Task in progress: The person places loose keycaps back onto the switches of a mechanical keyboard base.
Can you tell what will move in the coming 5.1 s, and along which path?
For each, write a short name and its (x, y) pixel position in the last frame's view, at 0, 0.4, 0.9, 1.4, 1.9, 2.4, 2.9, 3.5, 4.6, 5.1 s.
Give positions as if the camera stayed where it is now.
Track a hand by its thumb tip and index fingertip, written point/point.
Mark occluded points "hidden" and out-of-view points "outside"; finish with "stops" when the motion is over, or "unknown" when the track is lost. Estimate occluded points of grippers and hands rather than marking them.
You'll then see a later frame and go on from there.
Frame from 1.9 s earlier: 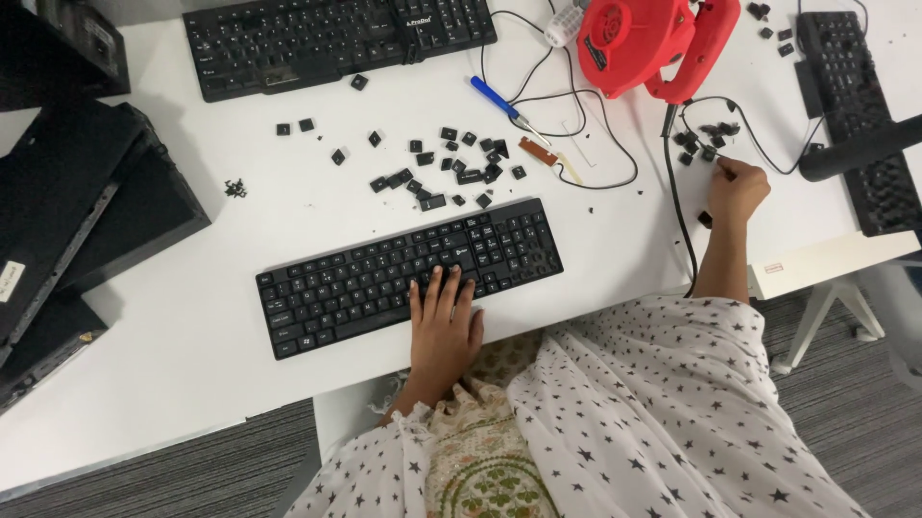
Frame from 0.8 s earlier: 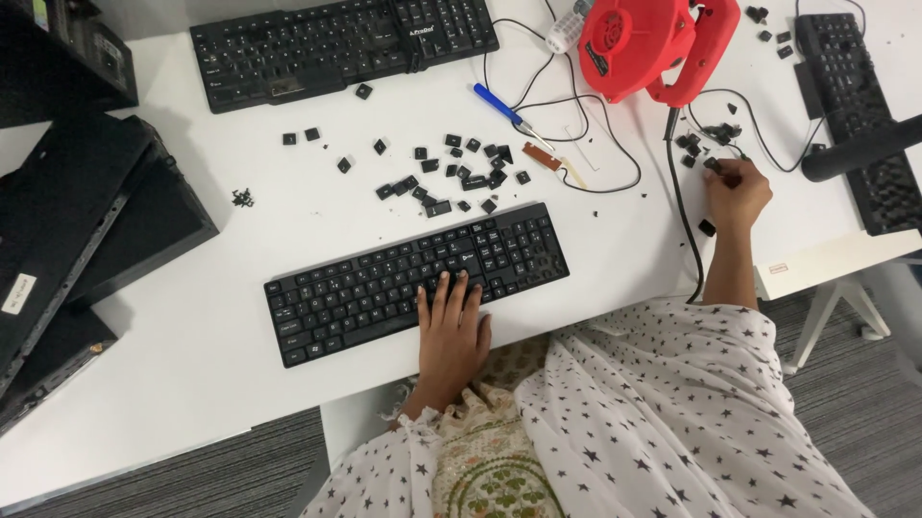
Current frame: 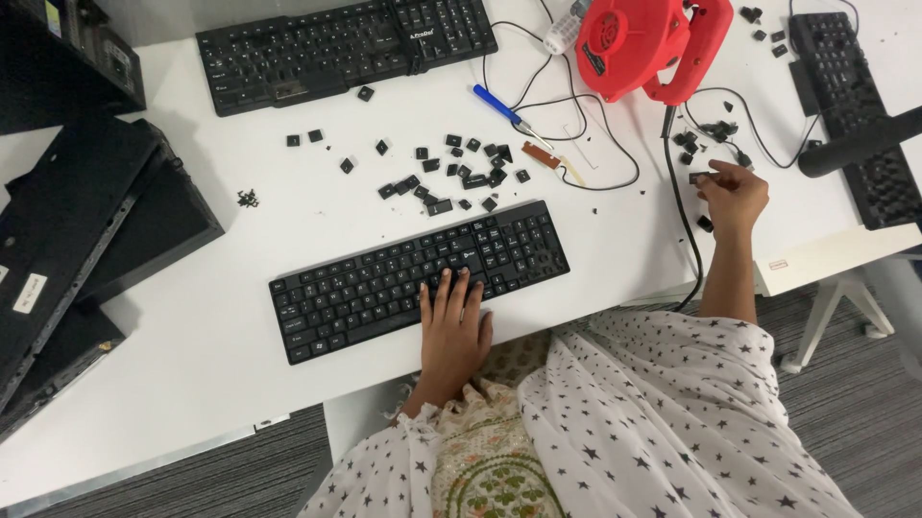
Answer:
small black keycap: (759, 35) (759, 35) (759, 35) (759, 35) (754, 48) hidden hidden (522, 252) (529, 253) (531, 248)
small black keycap: (779, 50) (779, 50) (779, 50) hidden hidden hidden hidden (483, 278) (484, 269) (487, 270)
left hand: (488, 314)/(477, 287) (486, 315)/(476, 287) (512, 357)/(477, 284) (492, 335)/(462, 285) (498, 343)/(461, 287) (486, 320)/(469, 287) (465, 286)/(475, 267) (470, 286)/(472, 266) stops
right hand: (703, 177)/(709, 164) (698, 184)/(705, 171) (771, 99)/(780, 80) (764, 61)/(781, 39) (758, 50)/(757, 31) (720, 104)/(724, 94) (492, 299)/(485, 289) (525, 263)/(524, 245) (531, 257)/(536, 246) (537, 254)/(535, 246)

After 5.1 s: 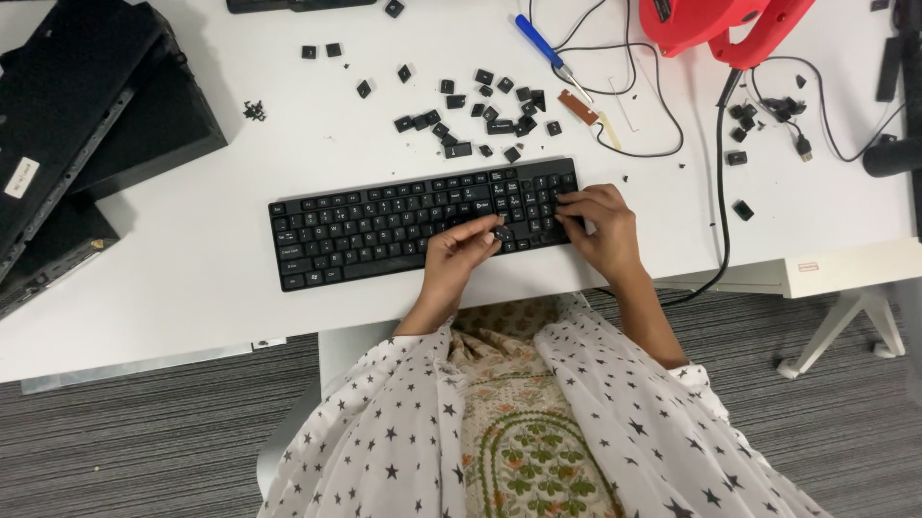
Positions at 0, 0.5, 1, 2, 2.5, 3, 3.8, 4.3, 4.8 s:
small black keycap: (501, 232) (498, 233) (496, 233) (539, 207) (559, 221) (560, 215) (558, 217) hidden hidden
right hand: (563, 217)/(562, 207) (563, 214)/(559, 209) (563, 211)/(554, 206) (540, 212)/(541, 201) (558, 231)/(559, 211) (561, 220)/(558, 214) (560, 225)/(556, 224) (560, 219)/(557, 209) (569, 109)/(564, 93)

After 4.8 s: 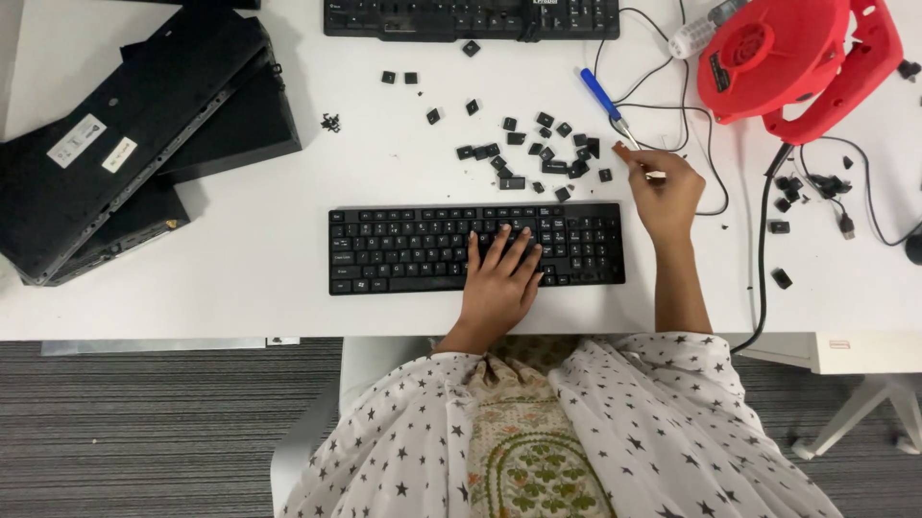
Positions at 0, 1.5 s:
long black keycap: (555, 167) (526, 160)
right hand: (633, 163)/(630, 148) (529, 168)/(517, 149)

